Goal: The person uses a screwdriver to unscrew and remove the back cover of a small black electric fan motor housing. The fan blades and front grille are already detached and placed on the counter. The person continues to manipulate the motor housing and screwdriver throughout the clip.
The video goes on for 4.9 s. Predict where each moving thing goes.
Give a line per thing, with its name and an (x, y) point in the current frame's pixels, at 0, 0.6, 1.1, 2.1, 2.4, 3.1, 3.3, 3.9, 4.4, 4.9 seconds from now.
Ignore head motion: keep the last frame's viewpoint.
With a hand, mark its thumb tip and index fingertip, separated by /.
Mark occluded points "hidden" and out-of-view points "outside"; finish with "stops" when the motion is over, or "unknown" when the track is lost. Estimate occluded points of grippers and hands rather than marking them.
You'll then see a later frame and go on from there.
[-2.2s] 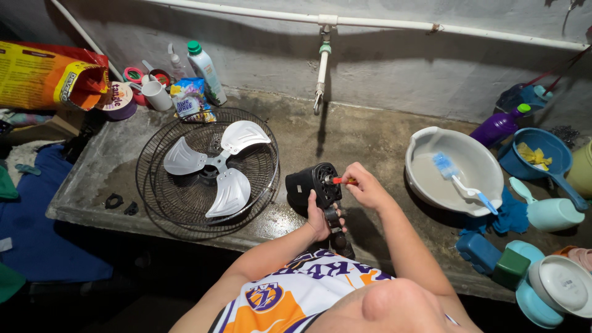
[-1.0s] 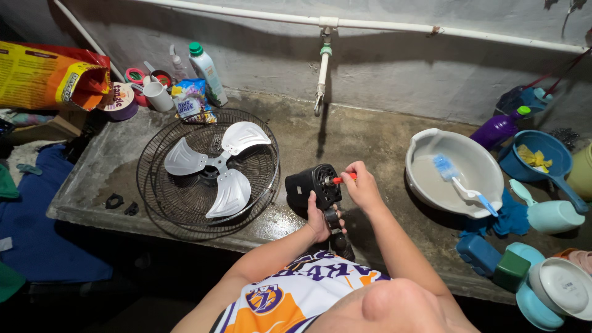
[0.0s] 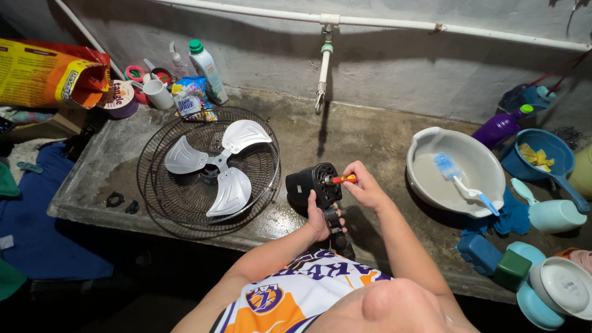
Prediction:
right hand: (344, 184)/(346, 176) (346, 168)/(352, 170) (344, 172)/(351, 171) (340, 178)/(351, 168) (346, 171)/(351, 169) (338, 179)/(348, 168) (344, 169)/(351, 165) (344, 179)/(346, 166) (345, 173)/(348, 172) (342, 181)/(348, 169)

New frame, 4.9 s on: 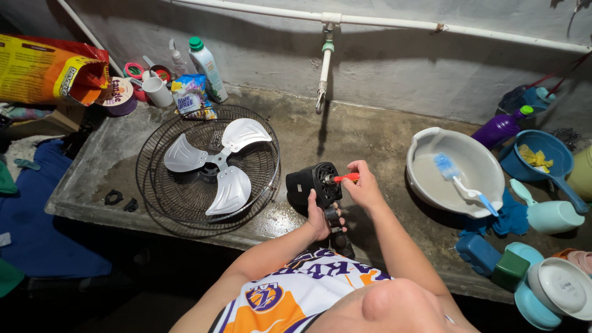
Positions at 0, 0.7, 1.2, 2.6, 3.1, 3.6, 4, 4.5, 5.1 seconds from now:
right hand: (344, 180)/(350, 168) (350, 174)/(355, 164) (351, 166)/(356, 159) (344, 177)/(353, 167) stops

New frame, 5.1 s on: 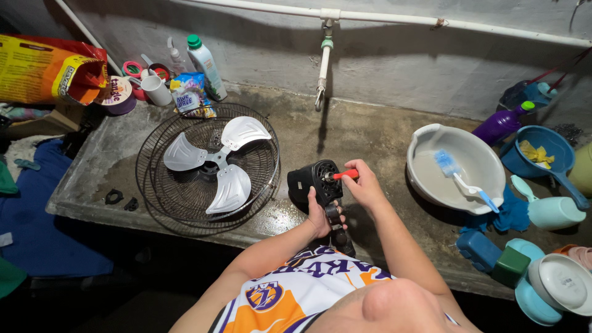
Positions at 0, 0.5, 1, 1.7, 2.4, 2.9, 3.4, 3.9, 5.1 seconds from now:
red and yellow screwdriver: (345, 175) (345, 175) (345, 178) (344, 177) (343, 175) (334, 181) (329, 180) (323, 182) (330, 181)
right hand: (343, 176)/(346, 165) (344, 176)/(347, 165) (345, 179)/(348, 171) (343, 174)/(348, 170) (340, 175)/(346, 166) (329, 182)/(331, 172) (324, 176)/(333, 174) (317, 190)/(324, 179) (325, 184)/(331, 176)

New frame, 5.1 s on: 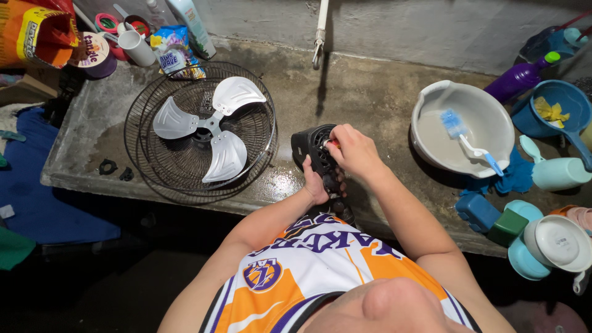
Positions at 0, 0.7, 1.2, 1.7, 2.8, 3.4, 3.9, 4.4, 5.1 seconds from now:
right hand: (328, 146)/(334, 137) (341, 149)/(327, 136) (327, 143)/(327, 135) (321, 152)/(331, 135) (336, 148)/(326, 135) (329, 138)/(336, 130) (333, 146)/(331, 132) (329, 139)/(337, 132) (324, 143)/(336, 134)

